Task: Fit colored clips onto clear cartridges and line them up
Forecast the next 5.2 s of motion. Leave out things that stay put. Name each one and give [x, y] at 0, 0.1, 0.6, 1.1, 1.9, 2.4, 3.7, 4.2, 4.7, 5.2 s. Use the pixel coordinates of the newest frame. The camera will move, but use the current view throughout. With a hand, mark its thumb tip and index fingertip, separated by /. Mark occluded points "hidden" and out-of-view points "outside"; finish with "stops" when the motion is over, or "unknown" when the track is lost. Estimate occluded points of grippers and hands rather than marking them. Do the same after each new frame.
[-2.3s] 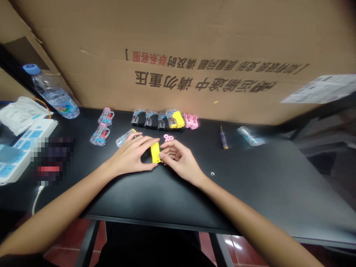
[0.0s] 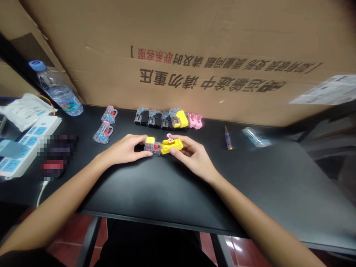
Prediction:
yellow plastic clip: [172, 145] [169, 149] [167, 149] [167, 149] [167, 149] [166, 146] [169, 151] [169, 155] [173, 147] [173, 145]
clear cartridge with yellow tip: [152, 146] [153, 146] [154, 144] [153, 143] [154, 144] [152, 148] [152, 152] [150, 153] [156, 144] [160, 140]
left hand: [152, 153]/[150, 148] [153, 153]/[150, 150] [155, 152]/[156, 145] [155, 152]/[156, 143] [156, 152]/[157, 145] [153, 147]/[155, 144] [156, 144]/[162, 134] [155, 146]/[164, 139] [158, 139]/[159, 132] [160, 141]/[157, 131]
right hand: [169, 150]/[168, 138] [167, 152]/[166, 142] [165, 153]/[164, 145] [165, 154]/[164, 145] [164, 154]/[163, 146] [166, 154]/[164, 141] [165, 157]/[160, 144] [166, 159]/[160, 146] [167, 151]/[166, 136] [168, 148]/[169, 134]

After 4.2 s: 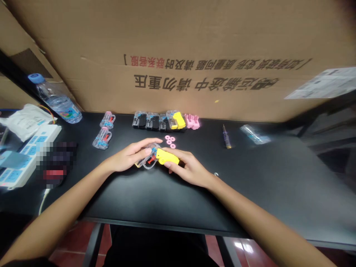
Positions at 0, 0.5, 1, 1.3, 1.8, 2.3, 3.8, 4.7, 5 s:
yellow plastic clip: [167, 157] [171, 149] [171, 147] [173, 148] [173, 151] [174, 151] [174, 152] [168, 160] [168, 160]
clear cartridge with yellow tip: [148, 157] [153, 148] [156, 144] [159, 146] [156, 147] [156, 148] [138, 157] hidden hidden
left hand: [153, 150]/[161, 142] [155, 143]/[157, 135] [157, 144]/[154, 135] [156, 148]/[154, 133] [155, 146]/[161, 136] [153, 147]/[158, 138] [144, 144]/[146, 153] [153, 157]/[163, 152] [155, 160]/[163, 149]
right hand: [164, 162]/[158, 149] [165, 154]/[163, 139] [166, 151]/[166, 137] [168, 154]/[167, 139] [169, 156]/[167, 146] [170, 155]/[166, 143] [173, 156]/[173, 148] [171, 161]/[165, 157] [172, 161]/[166, 160]

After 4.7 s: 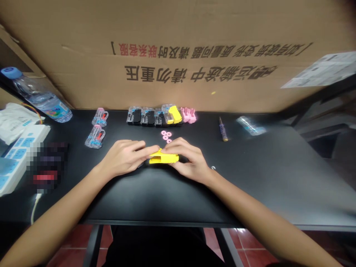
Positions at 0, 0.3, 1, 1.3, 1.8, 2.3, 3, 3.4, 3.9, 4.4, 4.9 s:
yellow plastic clip: [164, 157] [164, 157] [165, 156] [170, 147] [170, 142] [165, 147] [163, 146] [164, 146] [166, 147] [166, 147] [166, 150]
clear cartridge with yellow tip: hidden hidden [138, 174] [137, 163] [141, 148] [152, 152] [152, 145] [154, 147] [154, 150] [154, 151] [155, 154]
left hand: [149, 155]/[158, 149] [150, 157]/[159, 146] [152, 158]/[163, 143] [145, 140]/[155, 136] [146, 137]/[146, 132] [155, 148]/[152, 140] [153, 142]/[149, 136] [155, 145]/[154, 136] [155, 144]/[155, 136] [156, 147]/[156, 136] [157, 149]/[158, 138]
right hand: [167, 158]/[161, 154] [168, 157]/[162, 157] [170, 158]/[163, 156] [166, 153]/[169, 144] [167, 142]/[164, 136] [161, 145]/[158, 144] [161, 145]/[159, 141] [163, 143]/[160, 138] [163, 141]/[158, 140] [162, 141]/[159, 139] [162, 144]/[156, 141]

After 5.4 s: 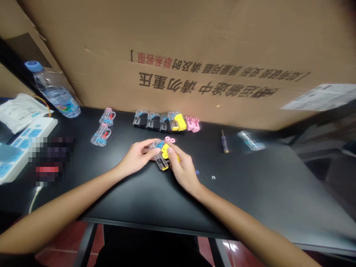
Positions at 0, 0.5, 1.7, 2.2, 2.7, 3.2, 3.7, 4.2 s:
yellow plastic clip: [169, 153] [169, 155] [168, 156] [169, 155] [170, 147] [169, 146] [173, 143] [168, 145]
clear cartridge with yellow tip: [160, 155] [160, 158] [159, 159] [160, 159] [157, 144] [157, 145] [159, 142] [158, 141]
left hand: [163, 150]/[162, 141] [163, 153]/[164, 143] [164, 155]/[164, 144] [164, 151]/[165, 144] [161, 152]/[158, 138] [162, 153]/[152, 145] [160, 148]/[159, 138] [161, 152]/[159, 136]
right hand: [168, 148]/[161, 141] [167, 149]/[159, 145] [166, 149]/[157, 148] [168, 149]/[162, 143] [170, 151]/[168, 140] [171, 149]/[168, 138] [178, 140]/[172, 145] [168, 147]/[167, 154]

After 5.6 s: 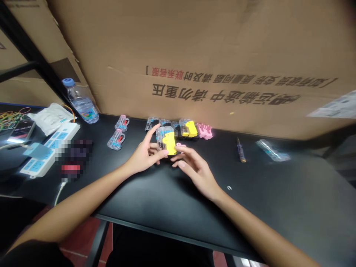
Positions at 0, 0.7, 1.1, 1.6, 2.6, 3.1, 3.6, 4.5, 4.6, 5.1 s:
yellow plastic clip: [170, 143] [176, 127] stops
clear cartridge with yellow tip: [162, 139] [170, 125] stops
clear cartridge with pink tip: [116, 139] [116, 139] [110, 142] [138, 153] [152, 138] stops
pink plastic clip: [202, 131] [202, 131] [202, 131] [202, 131] [184, 152] [171, 157] [166, 152] [172, 162] stops
small pink ring: [184, 153] [184, 153] [184, 153] [184, 153] [184, 153] [184, 153] [185, 157] [178, 157] stops
left hand: [169, 153]/[158, 125] [166, 151]/[163, 134] [142, 134]/[141, 136] [145, 142]/[144, 144] [175, 172]/[176, 141] [169, 164]/[175, 146] [165, 160]/[168, 141] [171, 170]/[177, 152] stops
right hand: [178, 160]/[173, 148] [186, 140]/[177, 138] [191, 145]/[185, 142] [205, 143]/[209, 125] [185, 151]/[187, 155] [188, 149]/[186, 149] [187, 157]/[184, 158] [177, 160]/[176, 159] [178, 159]/[177, 160] [177, 159]/[184, 153]

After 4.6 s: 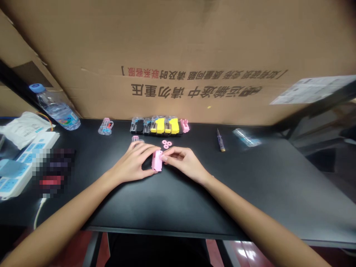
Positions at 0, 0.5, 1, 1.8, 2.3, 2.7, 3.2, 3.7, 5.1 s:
pink plastic clip: [157, 161] [157, 161] [157, 160] [158, 156] [154, 153] [153, 153] [153, 155] [155, 159] [157, 159]
small pink ring: [166, 146] [166, 146] [166, 146] [166, 146] [166, 146] [161, 159] [162, 162] [160, 161] [163, 162]
left hand: [157, 169]/[161, 151] [157, 169]/[161, 151] [158, 169]/[161, 151] [158, 168]/[162, 147] [155, 163]/[156, 144] [155, 163]/[156, 144] [155, 165]/[157, 147] [156, 167]/[161, 149] [158, 168]/[160, 149]
right hand: [161, 158]/[162, 158] [161, 158]/[168, 150] [161, 157]/[166, 151] [161, 159]/[161, 160] [167, 154]/[162, 147] [163, 161]/[160, 163] [161, 163]/[161, 163] [158, 160]/[159, 159] [159, 162]/[161, 159]

